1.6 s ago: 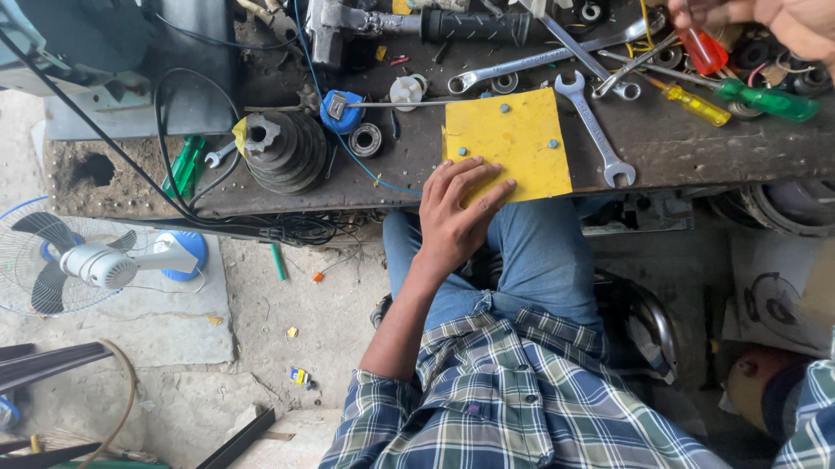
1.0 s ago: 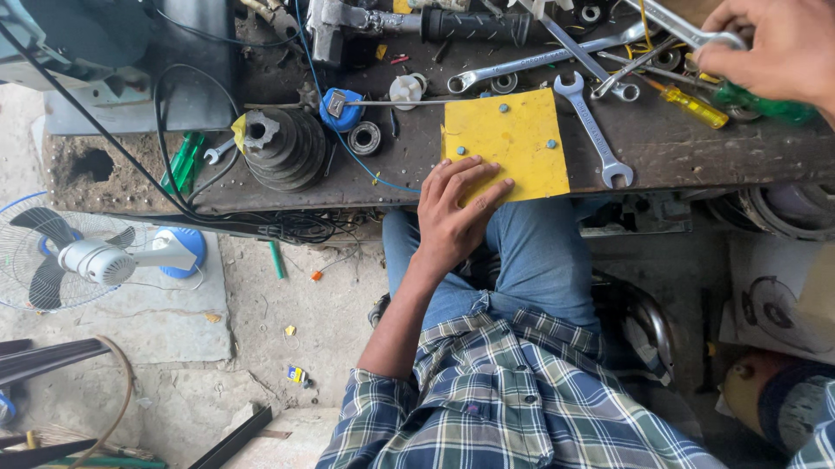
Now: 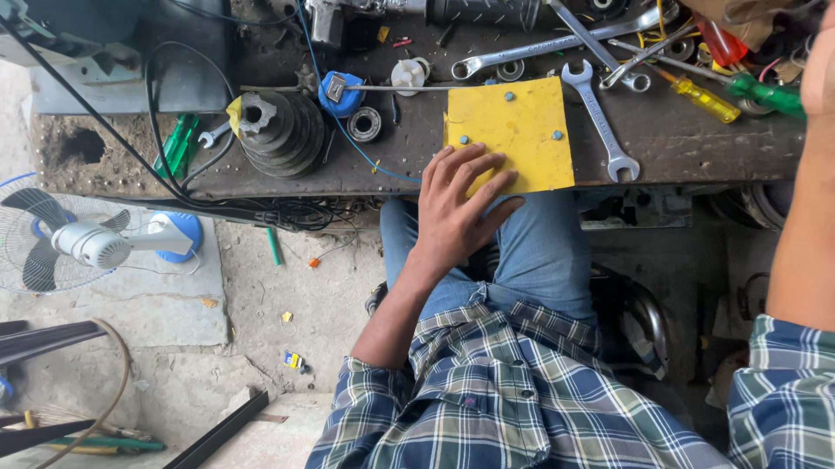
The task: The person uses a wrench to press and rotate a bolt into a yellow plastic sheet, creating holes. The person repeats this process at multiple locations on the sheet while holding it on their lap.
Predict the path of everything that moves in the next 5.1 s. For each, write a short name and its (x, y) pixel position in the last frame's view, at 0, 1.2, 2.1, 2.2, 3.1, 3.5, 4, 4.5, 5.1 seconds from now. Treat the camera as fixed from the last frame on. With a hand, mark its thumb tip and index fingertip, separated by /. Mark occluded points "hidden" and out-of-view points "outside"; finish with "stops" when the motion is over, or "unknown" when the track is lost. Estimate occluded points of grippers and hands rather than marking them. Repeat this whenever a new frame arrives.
yellow plastic sheet with bolts: (508, 135) (501, 128) (508, 156) (508, 157) (505, 152) stops
large silver open-end wrench: hidden (644, 178) (661, 169) (668, 170) (656, 159) (655, 155) (653, 154) (645, 163) (649, 151)
left hand: (517, 200)/(509, 173) (517, 188)/(535, 161) (520, 213)/(532, 177) (522, 213)/(533, 176) (524, 206)/(528, 174) (520, 205)/(525, 173) stops
right hand: outside/(765, 28) (566, 174)/(585, 150) (563, 170)/(602, 169) (563, 178)/(605, 175) (558, 172)/(608, 172) (553, 171)/(597, 172) (554, 166)/(596, 165) (551, 167)/(600, 167) (556, 165)/(604, 174)

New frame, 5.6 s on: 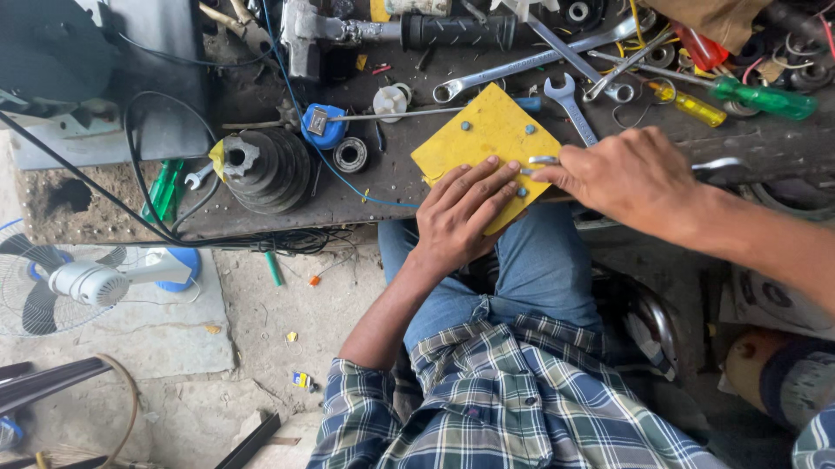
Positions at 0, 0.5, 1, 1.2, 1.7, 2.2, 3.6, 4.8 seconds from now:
large silver open-end wrench: (634, 164) (635, 144) (633, 158) (635, 151) (636, 155) (745, 90) (607, 175) (600, 179)
left hand: (518, 207)/(513, 185) (518, 208)/(512, 186) (516, 210)/(512, 186) (516, 211)/(512, 187) (518, 206)/(514, 185) (503, 201)/(528, 178) (530, 187)/(514, 118) (532, 182)/(505, 116)
right hand: (546, 172)/(599, 174) (541, 166)/(587, 164) (542, 171)/(588, 167) (541, 170)/(587, 167) (549, 167)/(594, 166) (706, 61)/(701, 60) (603, 198)/(589, 147) (596, 189)/(583, 146)

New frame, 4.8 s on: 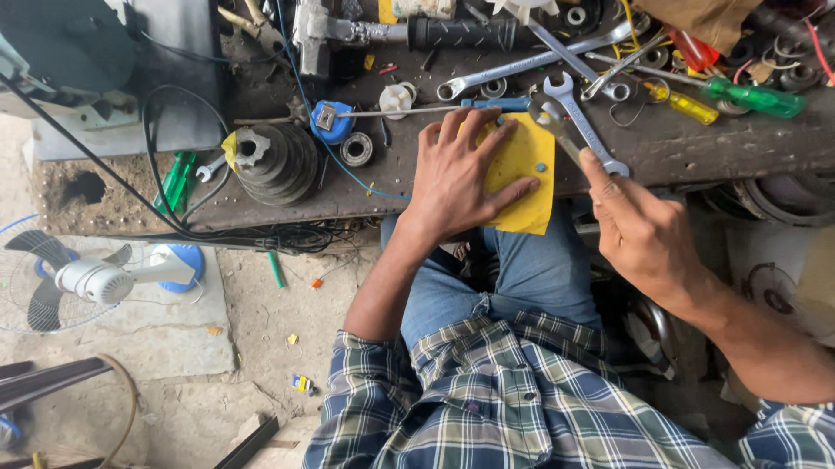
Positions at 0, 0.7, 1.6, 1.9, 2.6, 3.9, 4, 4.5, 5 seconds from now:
left hand: (532, 183)/(506, 118) (531, 184)/(511, 129) (531, 190)/(510, 138) (533, 184)/(511, 134) (531, 188)/(511, 140) (536, 183)/(505, 147) stops

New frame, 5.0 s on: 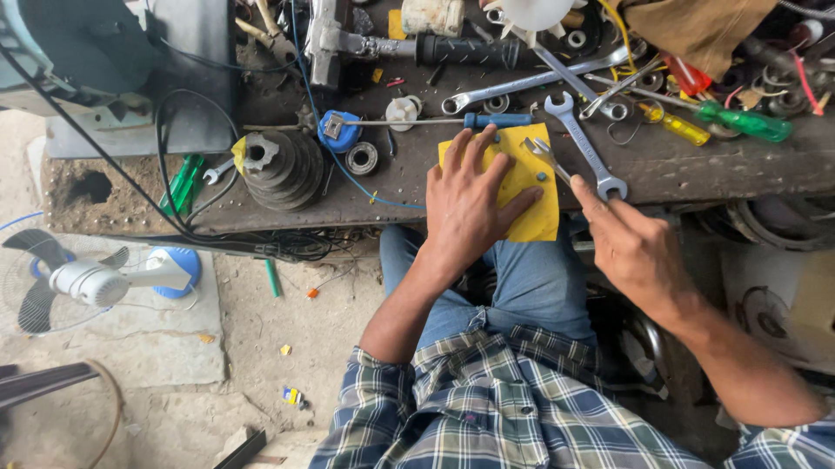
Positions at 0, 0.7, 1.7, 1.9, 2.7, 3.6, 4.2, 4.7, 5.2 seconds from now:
large silver open-end wrench: (594, 206) (599, 200) (586, 178) (577, 181) (584, 173) (580, 176) stops
left hand: (537, 197)/(506, 167) (531, 204)/(506, 165) (522, 205)/(492, 155) (521, 202)/(494, 150) (522, 204)/(495, 153) (520, 201)/(496, 150) stops
right hand: (596, 219)/(581, 178) (600, 215)/(594, 172) (588, 199)/(562, 162) (588, 196)/(562, 160) (586, 191)/(561, 159) (587, 186)/(563, 155) (585, 192)/(556, 159) (582, 190)/(556, 158) (589, 191)/(565, 160)

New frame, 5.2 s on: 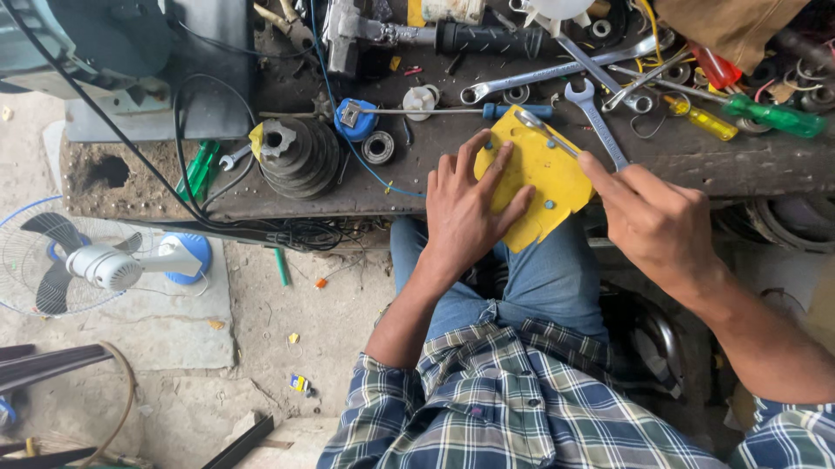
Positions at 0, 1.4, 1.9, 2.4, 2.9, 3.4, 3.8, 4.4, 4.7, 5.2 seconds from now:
yellow plastic sheet with bolts: (521, 179) (527, 178) (533, 175) (536, 175) (533, 178) (534, 176) (534, 177) (531, 174) (517, 162) (505, 159)
large silver open-end wrench: (594, 169) (596, 168) (594, 167) (594, 169) (590, 170) (580, 171) (591, 168) (585, 170) (612, 182) (628, 200)
left hand: (527, 194)/(507, 147) (530, 185)/(504, 145) (529, 185)/(502, 147) (526, 189)/(500, 150) (524, 194)/(498, 154) (524, 193)/(500, 161) (525, 191)/(504, 162) (521, 187)/(502, 164) (502, 165)/(497, 132) (533, 150)/(528, 129)
right hand: (604, 187)/(582, 154) (605, 179)/(581, 146) (601, 178)/(577, 148) (602, 180)/(577, 152) (599, 188)/(572, 159) (588, 190)/(562, 159) (593, 184)/(572, 151) (596, 184)/(573, 153) (617, 190)/(621, 156) (625, 212)/(630, 181)

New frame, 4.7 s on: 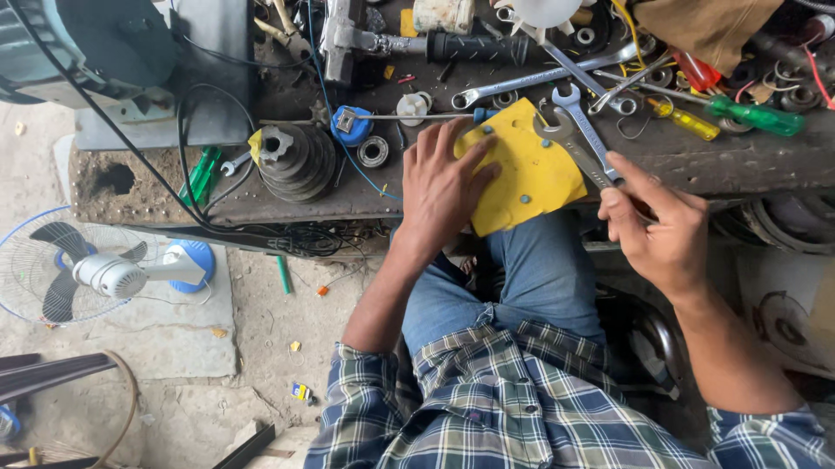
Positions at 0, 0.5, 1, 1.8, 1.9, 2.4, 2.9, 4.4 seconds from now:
large silver open-end wrench: (605, 185) (622, 203) (635, 198) (633, 215) (628, 206) (620, 201) (627, 190) (629, 177)
left hand: (498, 170)/(492, 138) (528, 155)/(522, 135) (534, 236)/(536, 191) (524, 228)/(523, 195) (509, 216)/(520, 191) (512, 211)/(516, 191) (507, 203)/(516, 187) (507, 206)/(515, 187)
right hand: (611, 192)/(613, 159) (620, 215)/(624, 185) (626, 217)/(631, 188) (623, 206)/(616, 206) (592, 197)/(595, 191) (559, 193)/(576, 189) (562, 189)/(579, 184) (563, 185)/(583, 183)

